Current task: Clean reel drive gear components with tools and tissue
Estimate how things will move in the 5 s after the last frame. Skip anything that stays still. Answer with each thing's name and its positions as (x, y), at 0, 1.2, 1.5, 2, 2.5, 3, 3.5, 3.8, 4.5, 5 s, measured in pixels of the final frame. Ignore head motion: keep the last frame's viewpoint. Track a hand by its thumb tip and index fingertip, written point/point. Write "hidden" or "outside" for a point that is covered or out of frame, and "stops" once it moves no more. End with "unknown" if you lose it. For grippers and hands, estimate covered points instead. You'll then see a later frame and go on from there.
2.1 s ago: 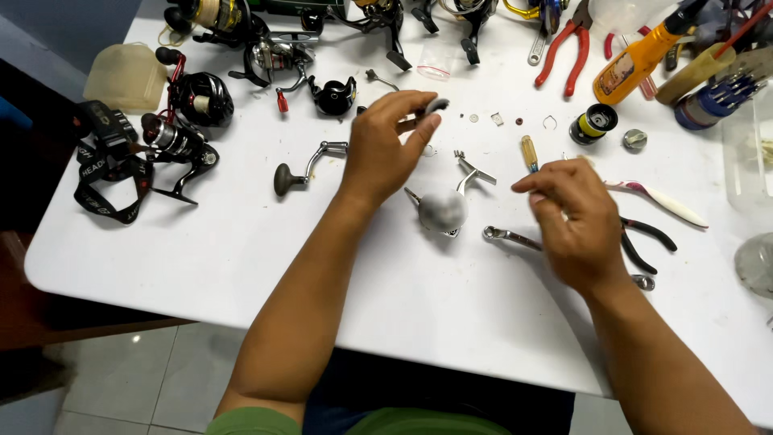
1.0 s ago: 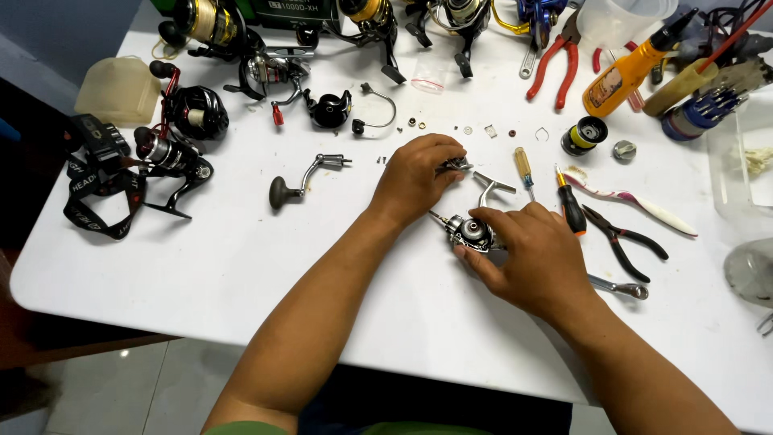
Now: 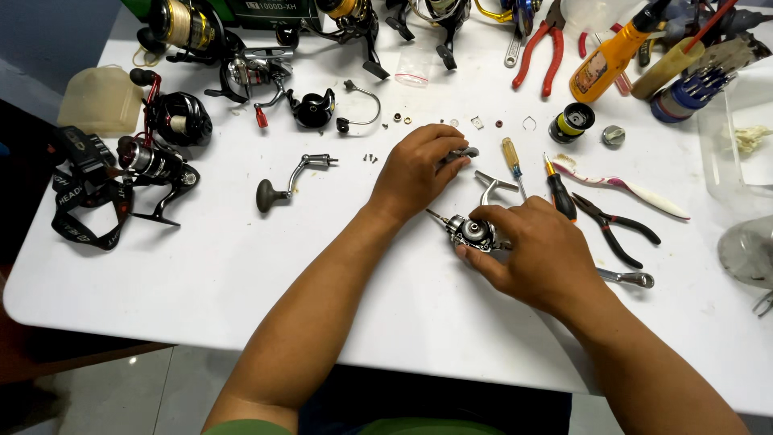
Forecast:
silver spinning reel body: (476, 231) (466, 163) stops
round metal drive gear: (475, 228) (464, 160) stops
pink and white toothbrush: (623, 187) (601, 182) (647, 169) (658, 164) (674, 180) stops
black needle-nose pliers: (611, 225) (611, 225) (611, 225) (611, 225) (621, 220) (661, 207) (662, 220) (663, 229) stops
black and orange screwdriver: (559, 191) (559, 191) (559, 191) (559, 191) (559, 191) (559, 191) (598, 178) (695, 161) (704, 179) (704, 179)
clear yellow-handled screwdriver: (517, 172) (517, 172) (517, 172) (517, 172) (517, 172) (517, 172) (517, 172) (517, 172) (517, 172) (630, 150)
crumpled stained tissue: hidden hidden hidden (671, 181) (668, 197) (665, 214) (616, 196) (606, 195) (580, 194) (648, 196)
left hand: (463, 159)/(465, 145) (446, 137)/(468, 134) stops
right hand: (468, 249)/(476, 216) (615, 174)/(616, 156) (642, 176)/(645, 164) (653, 172)/(661, 169) (621, 205)/(643, 221) (643, 215)/(661, 206) (592, 193)/(608, 188) (680, 172)/(706, 184) (561, 184)/(564, 181) (633, 181)/(641, 190)

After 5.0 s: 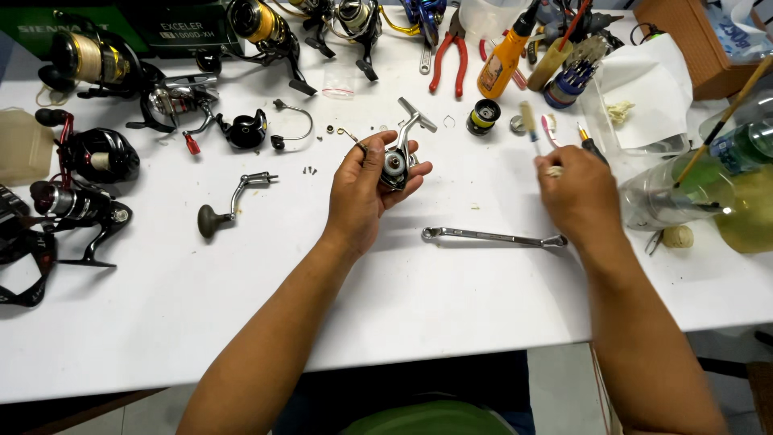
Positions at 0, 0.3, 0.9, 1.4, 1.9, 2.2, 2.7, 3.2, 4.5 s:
silver spinning reel body: (396, 166) (398, 169) (402, 175) (406, 180) (424, 199) (422, 202) (422, 203) (424, 199) (408, 217)
round metal drive gear: (394, 162) (396, 165) (403, 173) (408, 179) (429, 196) (427, 198) (435, 191) (466, 179) (497, 150)
clear yellow-handled screwdriver: (533, 135) (587, 141) (582, 144) stops
crumpled stained tissue: (553, 172) (595, 164) (548, 144) (465, 180) hidden hidden hidden hidden (465, 177)
left hand: (375, 140)/(394, 136) (378, 142)/(397, 140) (377, 145)/(410, 145) (381, 150)/(417, 150) (409, 169)/(434, 176) (412, 170)/(437, 178) (408, 167)/(436, 173) (407, 166)/(436, 176) (407, 190)/(398, 199)
right hand: (539, 161)/(548, 167) (596, 156)/(602, 164) (533, 139)/(527, 129) (453, 186)/(449, 164) (435, 201)/(438, 186) (431, 197)/(438, 193) (438, 190)/(441, 186) (476, 167)/(460, 170) (508, 150)/(487, 153)

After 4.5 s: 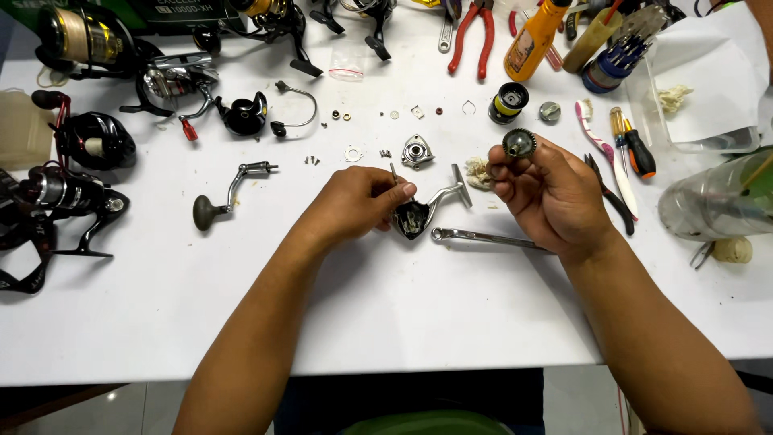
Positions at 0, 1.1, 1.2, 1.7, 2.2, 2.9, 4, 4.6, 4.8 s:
round metal drive gear: (519, 145) (445, 177) (440, 173) (428, 167) (433, 168) (445, 182) (447, 188) (443, 177) (446, 179)
crumpled stained tissue: (673, 98) (673, 98) (673, 98) (669, 96) (711, 26) (463, 188) (468, 187) (482, 172) (475, 181)
left hand: (414, 187)/(405, 195) (447, 184)/(450, 163) (442, 181)/(447, 159) (426, 176)/(433, 153) (429, 180)/(437, 152) (446, 190)/(445, 164) (452, 202)/(453, 179) (448, 191)/(447, 163) (448, 192)/(446, 162)
right hand: (533, 145)/(507, 147) (448, 193)/(463, 178) (483, 168)/(495, 151) (683, 92)/(669, 84) (725, 35)/(726, 10) (454, 187)/(458, 168) (471, 180)/(462, 171) (481, 178)/(483, 158) (469, 183)/(477, 163)

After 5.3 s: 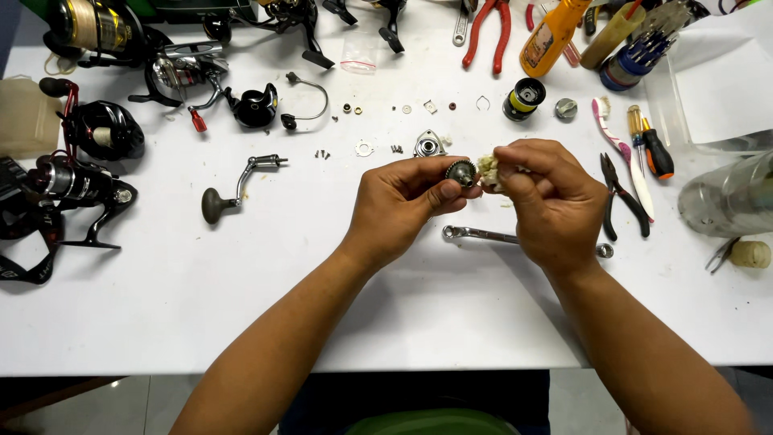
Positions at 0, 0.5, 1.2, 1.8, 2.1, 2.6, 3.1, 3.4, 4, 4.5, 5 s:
round metal drive gear: (461, 175) (457, 174) (460, 180) (460, 195) (460, 185) (431, 154) (432, 157) (435, 159) (449, 176) (463, 188) (465, 196)
clear yellow-handled screwdriver: (638, 140) (638, 140) (638, 140) (638, 140) (638, 140) (637, 140) (636, 140) (636, 141) (721, 93) (623, 193) (610, 233)
crumpled stained tissue: (489, 172) (490, 186) (481, 179) (476, 179) (473, 179) (458, 161) (462, 164) (463, 167) (475, 184) (487, 196) (487, 208)
left hand: (461, 182)/(466, 159) (458, 189)/(452, 163) (459, 195)/(453, 172) (460, 210)/(456, 188) (459, 196)/(458, 174) (427, 166)/(422, 158) (429, 168)/(421, 161) (431, 170)/(426, 164) (450, 190)/(461, 152) (462, 204)/(476, 167) (462, 208)/(480, 177)
right hand: (508, 166)/(508, 151) (469, 189)/(481, 162) (477, 182)/(480, 166) (472, 188)/(468, 182) (478, 180)/(478, 167) (637, 100)/(633, 73) (649, 155)/(652, 147) (644, 159)/(645, 144) (697, 96)/(692, 94) (529, 194)/(580, 190) (522, 206)/(570, 217)

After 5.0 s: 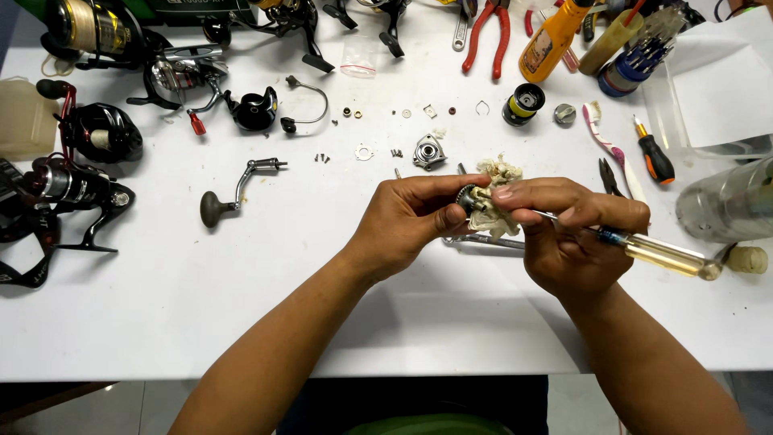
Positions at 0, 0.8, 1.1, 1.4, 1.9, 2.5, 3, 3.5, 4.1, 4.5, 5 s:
round metal drive gear: (467, 199) (463, 193) (462, 192) (457, 186) (455, 190) (458, 187) (453, 181) (460, 193) (450, 179) (437, 165) (439, 168)
clear yellow-handled screwdriver: (614, 237) (599, 241) (601, 238) (594, 229) (598, 227) (586, 256) (639, 231) (593, 261) (604, 267) (578, 261) (572, 249)
crumpled stained tissue: (490, 211) (488, 202) (488, 203) (482, 202) (483, 210) (478, 204) (506, 193) (477, 220) (506, 183) (472, 171) (469, 175)
left hand: (465, 211)/(482, 180) (466, 208)/(472, 172) (462, 206)/(471, 173) (463, 201)/(467, 167) (463, 205)/(465, 169) (465, 208)/(466, 166) (453, 203)/(456, 159) (464, 220)/(458, 176) (447, 197)/(461, 157) (434, 173)/(446, 148) (436, 173)/(449, 151)
right hand: (525, 210)/(574, 220) (512, 209)/(565, 222) (514, 209)/(563, 218) (511, 199)/(548, 203) (512, 200)/(545, 205) (503, 209)/(507, 202) (542, 199)/(556, 189) (495, 213)/(502, 206) (536, 191)/(556, 194) (501, 201)/(522, 199) (480, 205)/(491, 203)

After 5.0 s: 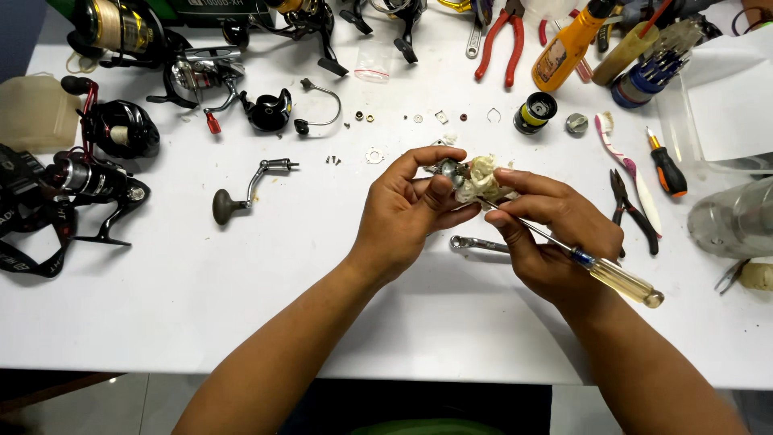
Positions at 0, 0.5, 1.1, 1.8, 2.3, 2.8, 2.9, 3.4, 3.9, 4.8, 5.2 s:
round metal drive gear: (449, 173) (457, 176) (472, 197) (471, 194) (469, 198) (470, 193) (469, 192) (462, 182) (465, 185) (464, 194) (460, 205)
clear yellow-handled screwdriver: (582, 257) (598, 245) (628, 289) (654, 245) (601, 276) (630, 236) (642, 225) (612, 221) (581, 271) (608, 217) (599, 216)
crumpled stained tissue: (479, 180) (494, 186) (506, 196) (512, 194) (500, 190) (499, 207) (504, 204) (483, 196) (471, 206) (481, 211) (480, 214)
left hand: (447, 177)/(460, 156) (446, 183)/(468, 162) (473, 212)/(481, 173) (473, 215)/(471, 172) (475, 219)/(468, 179) (472, 214)/(471, 175) (469, 208)/(472, 172) (459, 192)/(461, 161) (460, 182)/(475, 164) (460, 198)/(467, 197) (452, 183)/(461, 214)
right hand: (490, 211)/(501, 209) (507, 205)/(514, 204) (516, 237)/(527, 226) (536, 212)/(551, 206) (501, 221)/(517, 222) (520, 212)/(531, 214) (533, 205)/(545, 208) (502, 195)/(515, 197) (487, 217)/(497, 215) (497, 201)/(507, 200) (494, 204)/(503, 201)

